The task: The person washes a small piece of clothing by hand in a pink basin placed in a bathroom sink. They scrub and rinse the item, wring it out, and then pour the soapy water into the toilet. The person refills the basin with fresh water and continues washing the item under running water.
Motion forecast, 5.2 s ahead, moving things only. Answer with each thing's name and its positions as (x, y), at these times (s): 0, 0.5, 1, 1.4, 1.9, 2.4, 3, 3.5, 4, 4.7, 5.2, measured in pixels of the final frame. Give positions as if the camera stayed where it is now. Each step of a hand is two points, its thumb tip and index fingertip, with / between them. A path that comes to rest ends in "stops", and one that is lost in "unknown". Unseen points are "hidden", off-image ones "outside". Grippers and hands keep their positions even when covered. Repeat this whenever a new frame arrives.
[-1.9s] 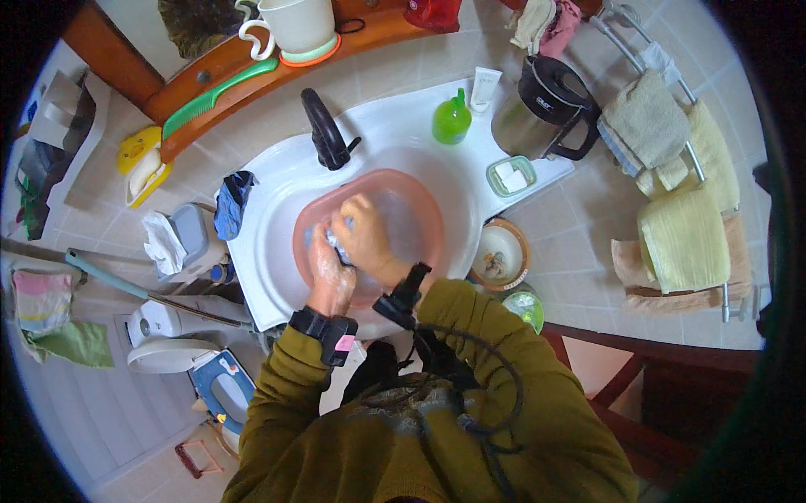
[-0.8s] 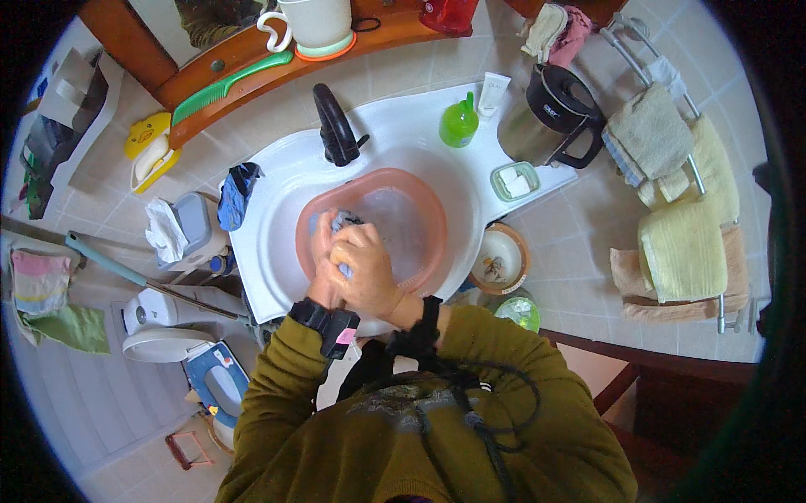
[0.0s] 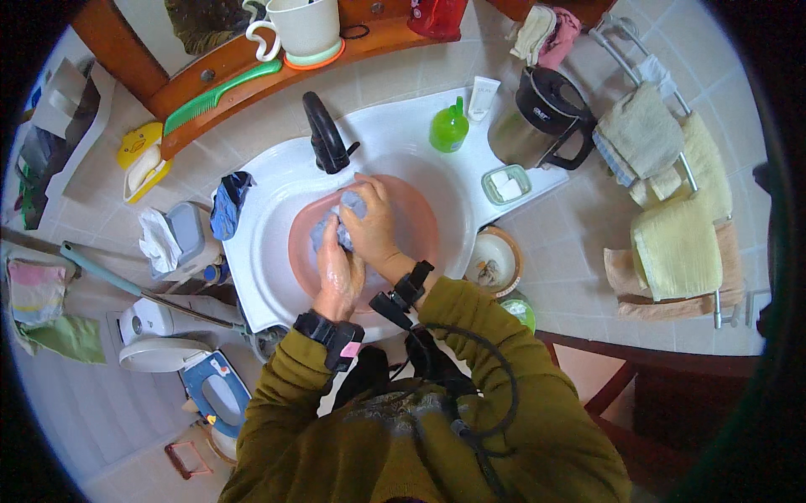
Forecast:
small gray garment: (343, 223) (335, 236) (342, 249) (339, 253) (341, 250) (367, 247) (373, 239) (369, 208) (352, 186) (335, 226) (330, 225)
left hand: (331, 221)/(348, 208) (330, 229)/(344, 217) (336, 240)/(355, 222) (331, 235)/(350, 222) (336, 236)/(353, 230) (352, 228)/(370, 230) (373, 257)/(382, 248) (354, 240)/(359, 226) (308, 219)/(344, 223) (301, 193)/(318, 207) (290, 205)/(301, 204)
right hand: (336, 218)/(343, 199) (330, 247)/(334, 234) (335, 253)/(333, 245) (336, 267)/(336, 255) (342, 236)/(348, 237) (385, 215)/(382, 197) (390, 234)/(372, 212) (411, 194)/(404, 179) (370, 169)/(351, 145) (392, 201)/(368, 201) (367, 232)/(366, 209)

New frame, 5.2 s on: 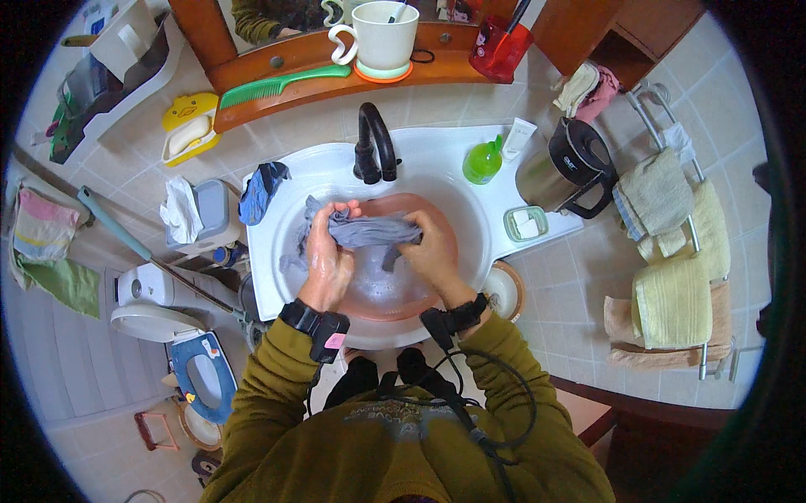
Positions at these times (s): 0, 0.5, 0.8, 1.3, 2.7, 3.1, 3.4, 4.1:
small gray garment: (363, 231) (371, 232) (325, 235) (325, 239) (335, 234) (334, 238) (345, 240) (345, 260)
left hand: (329, 205)/(340, 206) (332, 217)/(340, 206) (334, 219)/(344, 209) (338, 237)/(346, 218) (348, 232)/(359, 216) (340, 227)/(359, 216) (346, 230)/(360, 221) (327, 226)/(342, 209)
right hand: (395, 244)/(398, 223) (412, 222)/(397, 214) (351, 248)/(342, 232) (347, 232)/(349, 206) (344, 246)/(354, 216) (351, 243)/(357, 213) (363, 221)/(369, 196) (351, 275)/(348, 250)

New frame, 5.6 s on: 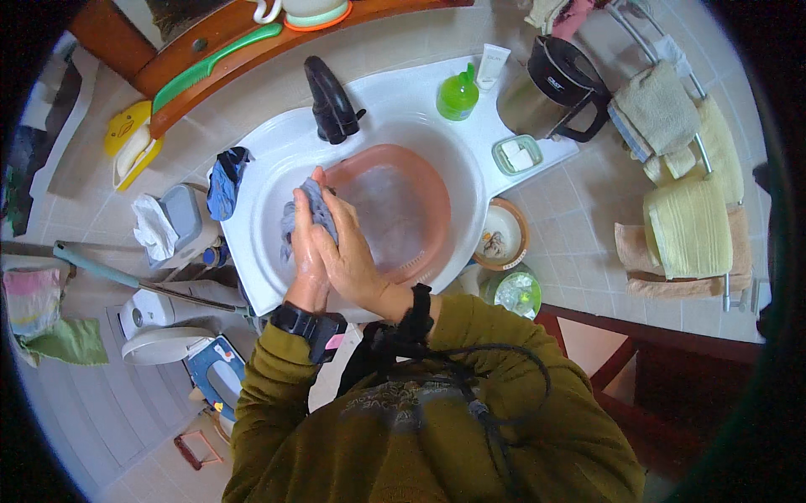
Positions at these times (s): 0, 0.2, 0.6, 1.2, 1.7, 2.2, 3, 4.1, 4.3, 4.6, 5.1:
small gray garment: (312, 213) (314, 211) (313, 219) (336, 213) (364, 220) (355, 231) (356, 206) (365, 213) (379, 216) (366, 213) (368, 218)
left hand: (301, 194)/(324, 176) (297, 194)/(319, 174) (315, 204)/(334, 187) (333, 206)/(350, 194) (344, 207)/(346, 220) (322, 207)/(333, 213) (325, 204)/(338, 202) (344, 206)/(358, 198) (361, 206)/(360, 201) (342, 215)/(335, 211) (338, 212)/(342, 211)
right hand: (322, 223)/(326, 192) (322, 225)/(324, 207) (324, 199)/(329, 198) (371, 165)/(370, 174) (383, 204)/(385, 188) (397, 240)/(393, 220) (369, 208)/(350, 191) (349, 206)/(346, 196) (371, 179)/(374, 176) (392, 220)/(392, 203) (382, 224)/(369, 207)

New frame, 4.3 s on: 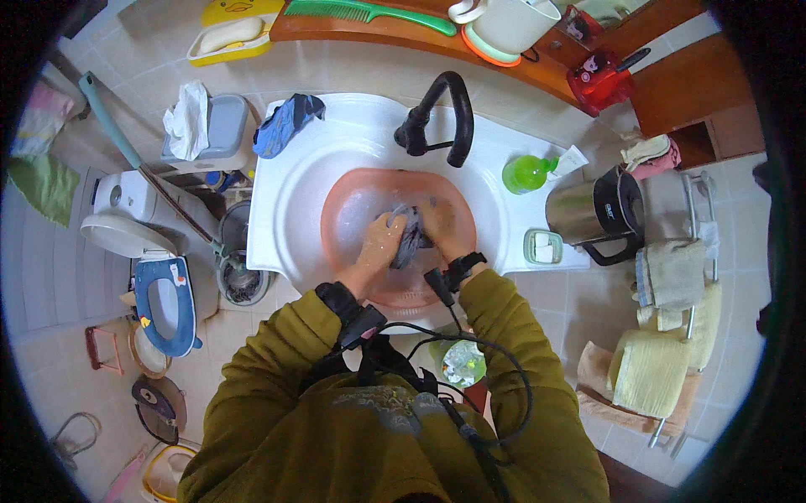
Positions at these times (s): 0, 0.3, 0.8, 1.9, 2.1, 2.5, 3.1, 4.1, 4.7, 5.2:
small gray garment: (405, 236) (392, 226) (394, 232) (403, 236) (402, 232) (399, 233) (407, 235) (401, 245) (399, 223) (393, 230)
left hand: (398, 220)/(396, 213) (372, 216)/(364, 208) (370, 211)/(370, 212) (385, 206)/(399, 206) (386, 209)/(396, 212) (382, 225)/(377, 217) (380, 214)/(379, 215) (390, 213)/(410, 215) (375, 213)/(373, 214) (371, 212)/(372, 212)
right hand: (416, 200)/(418, 198) (411, 245)/(417, 229) (406, 245)/(401, 224) (390, 229)/(391, 211) (398, 213)/(395, 204) (413, 237)/(417, 219) (421, 244)/(409, 223) (399, 225)/(394, 213) (415, 220)/(419, 211) (410, 232)/(407, 212)

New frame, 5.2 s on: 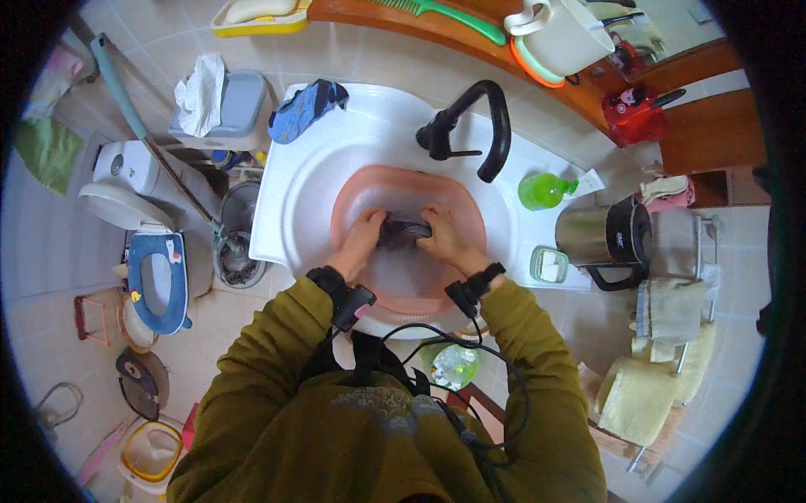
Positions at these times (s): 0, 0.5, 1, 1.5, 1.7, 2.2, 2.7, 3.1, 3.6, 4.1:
small gray garment: (403, 231) (424, 224) (408, 229) (418, 239) (415, 231) (405, 246) (426, 229) (408, 234) (427, 234) (421, 241)
left hand: (382, 211)/(383, 210) (394, 199)/(411, 203) (394, 209)/(413, 209) (405, 221)/(407, 224) (394, 220)/(391, 218) (386, 219)/(379, 215) (393, 201)/(410, 208) (403, 206)/(419, 208) (410, 212)/(410, 217) (419, 233)/(407, 234)
right hand: (421, 236)/(419, 215) (441, 239)/(447, 202) (401, 241)/(404, 212) (430, 204)/(428, 209) (432, 211)/(435, 214) (432, 257)/(428, 238) (442, 253)/(439, 209) (397, 252)/(400, 222) (450, 214)/(439, 212) (448, 238)/(447, 220)

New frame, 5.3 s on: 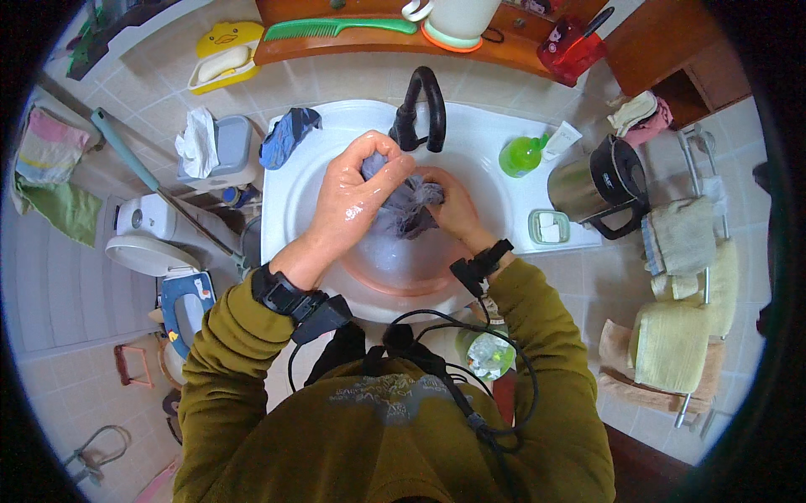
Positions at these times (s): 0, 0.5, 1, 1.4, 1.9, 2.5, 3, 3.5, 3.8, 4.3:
small gray garment: (403, 199) (397, 218) (412, 206) (419, 192) (446, 196) (438, 201) (428, 214) (436, 210) (431, 220) (431, 228)
left hand: (410, 164)/(401, 169) (388, 223)/(388, 211) (407, 232)/(404, 184) (423, 229)/(417, 176) (411, 217)/(411, 198) (430, 210)/(428, 183) (433, 190)/(434, 187) (443, 204)/(441, 200) (441, 229)/(443, 224) (442, 248)/(443, 244)
right hand: (426, 201)/(423, 178) (415, 227)/(412, 211) (424, 214)/(422, 200) (433, 184)/(430, 168) (491, 186)/(485, 175) (422, 221)/(429, 195) (424, 212)/(424, 195) (441, 202)/(440, 194) (448, 200)/(444, 188) (432, 202)/(436, 195)

